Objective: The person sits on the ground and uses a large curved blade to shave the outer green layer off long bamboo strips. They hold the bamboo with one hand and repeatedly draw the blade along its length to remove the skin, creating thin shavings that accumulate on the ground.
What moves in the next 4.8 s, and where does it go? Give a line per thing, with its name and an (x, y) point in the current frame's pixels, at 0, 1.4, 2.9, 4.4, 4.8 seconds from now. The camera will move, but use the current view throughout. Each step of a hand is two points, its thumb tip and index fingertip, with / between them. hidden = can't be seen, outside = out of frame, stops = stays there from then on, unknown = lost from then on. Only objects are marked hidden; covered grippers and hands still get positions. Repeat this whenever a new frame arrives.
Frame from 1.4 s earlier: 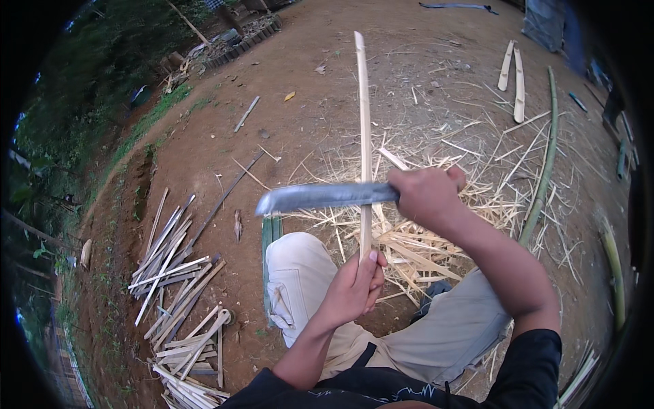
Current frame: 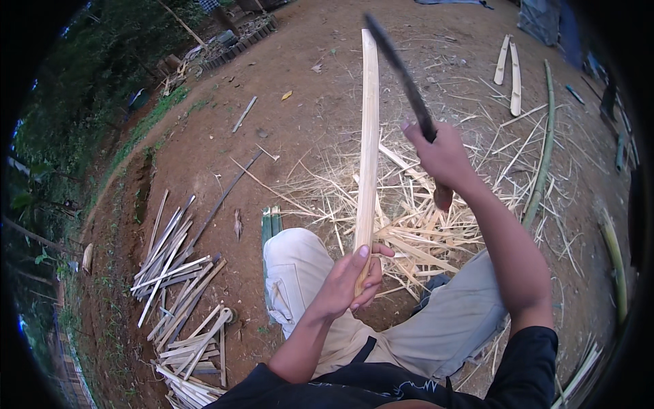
large curved machete: (414, 99) (413, 117) (383, 132) (341, 190) (359, 129)
green-skinned bamboo strip: (369, 164) (384, 211) (316, 212) (348, 213) (350, 217)
left hand: (363, 245)/(390, 254) (384, 300)/(386, 308) (279, 252)/(248, 223) (351, 257)/(361, 275) (346, 278)/(355, 295)
right hand: (405, 131)/(415, 144) (429, 128)/(434, 125) (371, 159)/(382, 173) (391, 152)/(394, 154) (411, 136)/(418, 143)

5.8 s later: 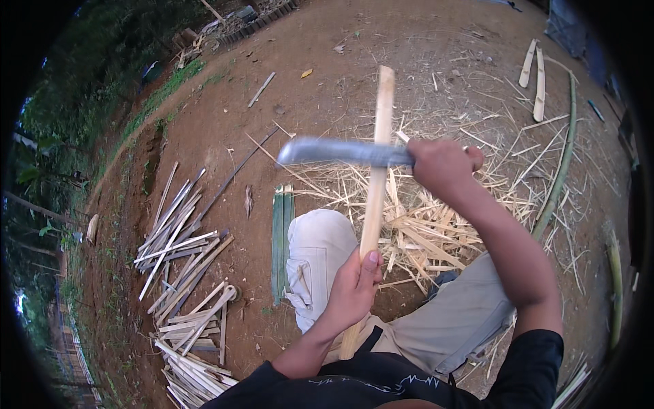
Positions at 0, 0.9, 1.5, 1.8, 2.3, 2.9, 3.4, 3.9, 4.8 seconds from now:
large curved machete: (373, 154) (375, 191) (377, 179) (386, 162) (389, 117) (342, 219) (384, 110) (494, 105) (371, 176)
green-skinned bamboo strip: (375, 199) (280, 176) (291, 184) (301, 196) (303, 162) (345, 149) (375, 152) (403, 191) (380, 151)
left hand: (377, 258)/(382, 267) (304, 199)/(328, 190) (243, 227)/(251, 220) (214, 202)/(212, 177) (302, 228)/(305, 246) (356, 225)/(357, 227) (364, 245)/(356, 251) (366, 288)/(372, 297) (378, 234)/(376, 246)
right hand: (418, 151)/(419, 161) (367, 225)/(374, 221) (378, 215)/(381, 211) (398, 198)/(400, 196) (413, 150)/(420, 142) (381, 207)/(384, 204) (428, 128)/(428, 130) (491, 123)/(495, 123) (407, 174)/(409, 171)

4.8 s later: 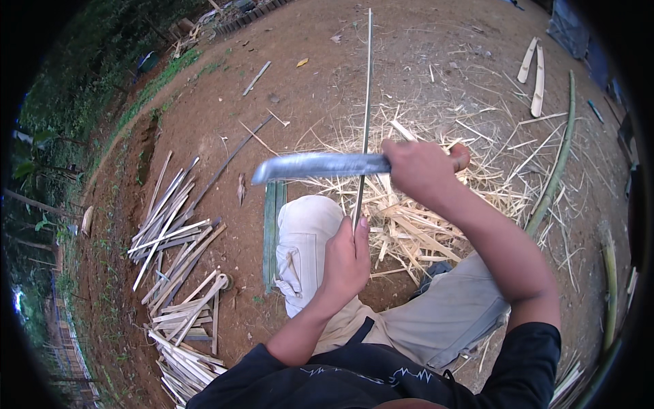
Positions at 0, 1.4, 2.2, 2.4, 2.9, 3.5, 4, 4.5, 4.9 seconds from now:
large curved machete: (358, 164) (418, 118) (376, 142) (432, 110) (464, 97) (445, 91) (457, 87) (329, 192) (342, 184)
green-skinned bamboo strip: (366, 138) (382, 174) (370, 167) (379, 180) (359, 159) (401, 147) (401, 152) (355, 120) (361, 117)
left hand: (364, 222)/(362, 234) (358, 260)/(352, 270) (350, 261)/(344, 269) (343, 279)/(338, 280) (337, 252)/(353, 268) (363, 240)/(381, 257) (358, 215)/(381, 236) (337, 160)/(369, 183) (352, 171)/(372, 183)
right hand: (394, 162)/(397, 159) (440, 136)/(437, 135) (418, 150)/(419, 151) (459, 122)/(457, 123) (449, 112)/(459, 122) (417, 106)/(420, 116) (432, 97)/(434, 111) (375, 195)/(387, 186) (390, 166)/(397, 166)

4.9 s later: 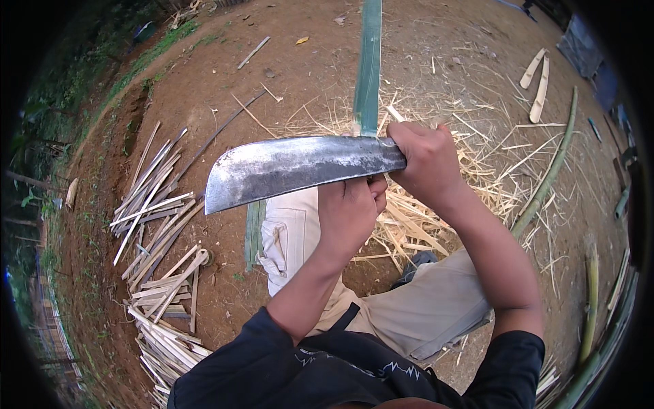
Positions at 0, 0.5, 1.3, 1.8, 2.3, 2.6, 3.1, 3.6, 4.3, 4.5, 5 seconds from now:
large curved machete: (337, 161) (330, 144) (331, 157) (311, 211) (295, 245) (290, 262) (300, 209) (335, 153) (306, 211) (315, 190) (372, 109)
green-skinned bamboo strip: (367, 92) (357, 90) (367, 106) (348, 126) (322, 174) (322, 177) (315, 174) (313, 183) (311, 182) (310, 185) (316, 201)
left hand: (351, 147)/(370, 162) (337, 145)/(367, 179) (324, 193)/(349, 235) (311, 209)/(331, 246) (291, 249)/(306, 262) (288, 244)/(300, 262) (292, 246)/(313, 257) (291, 253)/(302, 279) (278, 263)/(290, 290) (278, 267)/(289, 293) (261, 293)/(272, 320)
right hand: (389, 147)/(397, 148) (388, 152)/(395, 153) (385, 153)/(394, 156) (358, 206)/(364, 198) (330, 258)/(327, 236) (315, 278)/(313, 247) (317, 234)/(343, 218) (348, 172)/(366, 169) (319, 225)/(342, 201) (329, 201)/(354, 186) (370, 121)/(390, 133)

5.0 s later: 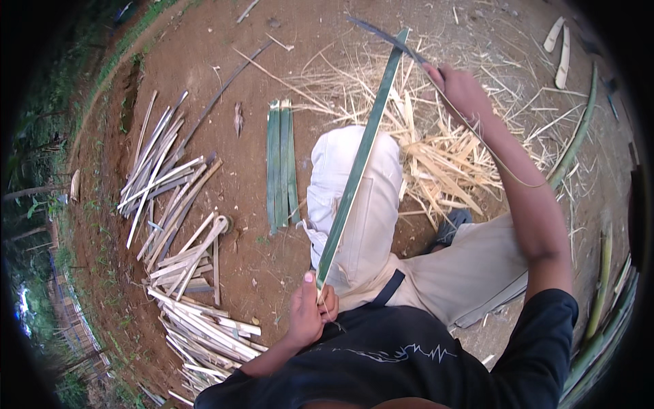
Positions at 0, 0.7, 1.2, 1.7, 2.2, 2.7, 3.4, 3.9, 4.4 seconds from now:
large curved machete: (417, 57) (386, 93) (447, 60) (416, 91) (418, 93) (353, 181) (350, 245) (350, 168) (374, 90)
green-skinned bamboo strip: (361, 162) (356, 159) (355, 157) (359, 139) (359, 145) (346, 137) (358, 128) (355, 120) (379, 124)
left hand: (305, 273)/(320, 302) (303, 280)/(318, 303) (301, 280)/(318, 294) (315, 277)/(317, 279) (337, 279)/(339, 280) (319, 217)/(341, 237) (334, 193)/(378, 215) (334, 207)/(365, 246) (348, 231)/(367, 273)
right hand: (419, 71)/(435, 85) (398, 105)/(419, 100) (443, 54)/(442, 86) (385, 85)/(406, 102) (404, 79)/(394, 100) (363, 199)/(388, 180) (368, 267)/(394, 224) (382, 191)/(411, 165) (403, 114)/(425, 111)

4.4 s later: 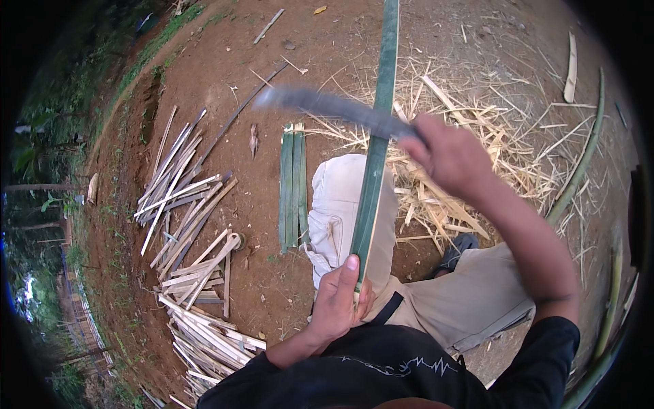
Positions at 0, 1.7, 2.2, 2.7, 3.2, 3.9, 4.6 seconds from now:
large curved machete: (373, 121) (389, 115) (432, 74) (352, 206) (341, 248) (352, 189) (371, 150)
green-skinned bamboo strip: (377, 153) (363, 183) (357, 176) (359, 172) (343, 158) (349, 172) (361, 168)
left hand: (344, 255)/(360, 295) (338, 301)/(327, 319) (335, 297)/(328, 315) (340, 289)/(330, 284) (332, 285)/(336, 287) (349, 283)/(354, 291) (352, 275)/(357, 284)
right hand: (399, 145)/(424, 139) (396, 129)/(418, 134) (431, 76)/(449, 103) (354, 223)/(381, 197) (349, 268)/(374, 239) (359, 198)/(388, 179) (380, 168)/(410, 156)

